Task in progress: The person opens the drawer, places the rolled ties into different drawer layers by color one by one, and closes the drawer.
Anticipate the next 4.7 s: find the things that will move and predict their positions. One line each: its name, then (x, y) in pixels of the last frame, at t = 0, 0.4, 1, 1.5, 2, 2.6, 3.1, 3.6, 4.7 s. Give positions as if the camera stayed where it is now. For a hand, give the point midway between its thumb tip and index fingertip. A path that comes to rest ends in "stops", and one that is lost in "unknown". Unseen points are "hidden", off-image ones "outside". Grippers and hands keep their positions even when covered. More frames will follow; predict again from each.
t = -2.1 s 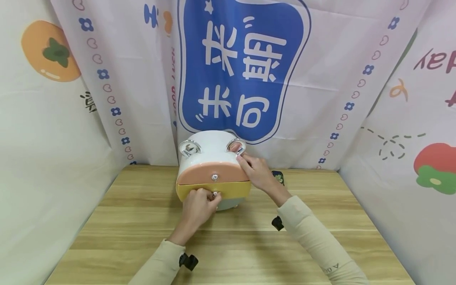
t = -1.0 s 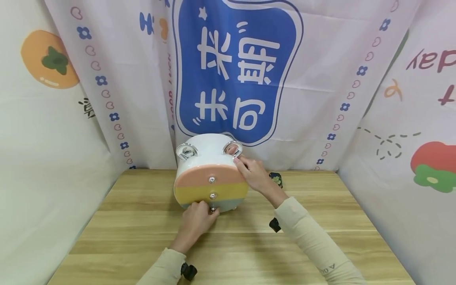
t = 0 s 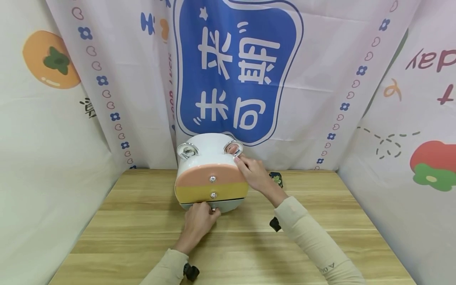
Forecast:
gray-green drawer: (217, 207) (216, 208) (216, 207) (216, 208) (216, 207) (215, 211) (215, 215) (215, 218) (215, 220)
left hand: (207, 214) (207, 216) (207, 217) (208, 217) (207, 218) (209, 224) (210, 233) (209, 241) (209, 242)
right hand: (232, 164) (229, 158) (229, 157) (229, 157) (230, 157) (229, 157) (229, 157) (230, 162) (267, 173)

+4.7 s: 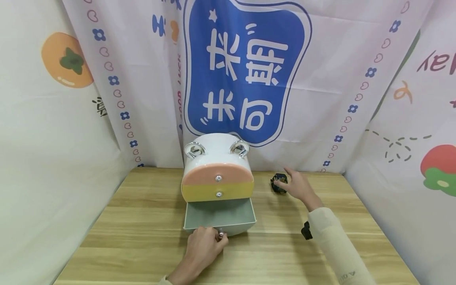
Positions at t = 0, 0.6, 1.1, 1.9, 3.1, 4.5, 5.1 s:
dark floral rolled tie: (279, 183) (279, 183) (279, 182) (284, 185) (275, 193) (223, 212) (221, 213)
right hand: (273, 174) (273, 183) (273, 184) (280, 186) (273, 192) (219, 212) (217, 214)

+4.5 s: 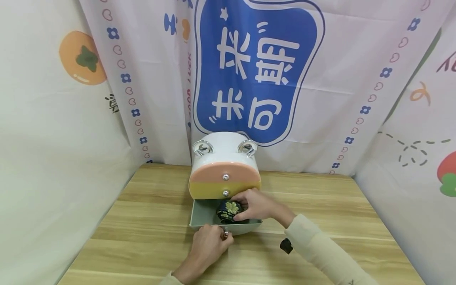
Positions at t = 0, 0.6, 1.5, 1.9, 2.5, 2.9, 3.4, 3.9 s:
gray-green drawer: (222, 219) (222, 219) (223, 219) (223, 219) (223, 220) (223, 219) (225, 215) (226, 210)
left hand: (219, 240) (219, 239) (219, 239) (219, 239) (219, 239) (219, 238) (219, 230) (219, 221)
right hand: (226, 210) (223, 213) (251, 180) (249, 153) (239, 156) (241, 160) stops

